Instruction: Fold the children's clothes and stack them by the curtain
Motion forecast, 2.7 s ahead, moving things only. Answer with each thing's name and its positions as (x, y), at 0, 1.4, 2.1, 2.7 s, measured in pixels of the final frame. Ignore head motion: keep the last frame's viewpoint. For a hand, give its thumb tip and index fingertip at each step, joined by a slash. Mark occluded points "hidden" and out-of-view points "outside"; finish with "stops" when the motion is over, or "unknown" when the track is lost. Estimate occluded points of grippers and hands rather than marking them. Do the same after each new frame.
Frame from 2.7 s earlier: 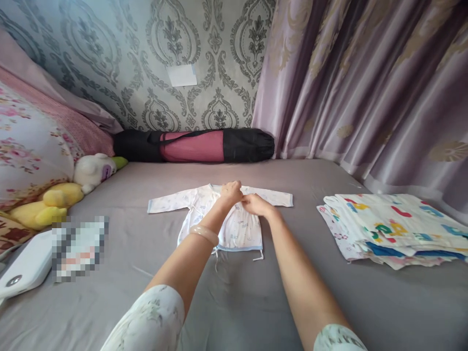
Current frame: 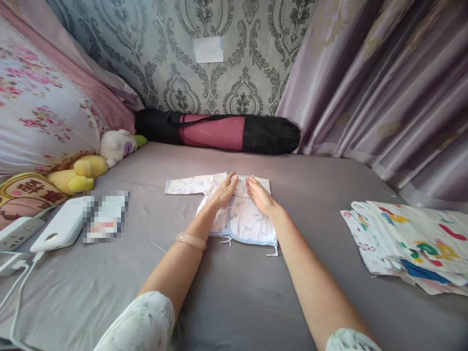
left hand: (237, 177)/(238, 175) (231, 186)/(235, 180) (243, 193)/(241, 184) (196, 178)/(195, 174)
right hand: (249, 180)/(244, 174) (254, 191)/(261, 183) (254, 189)/(261, 181) (230, 194)/(231, 184)

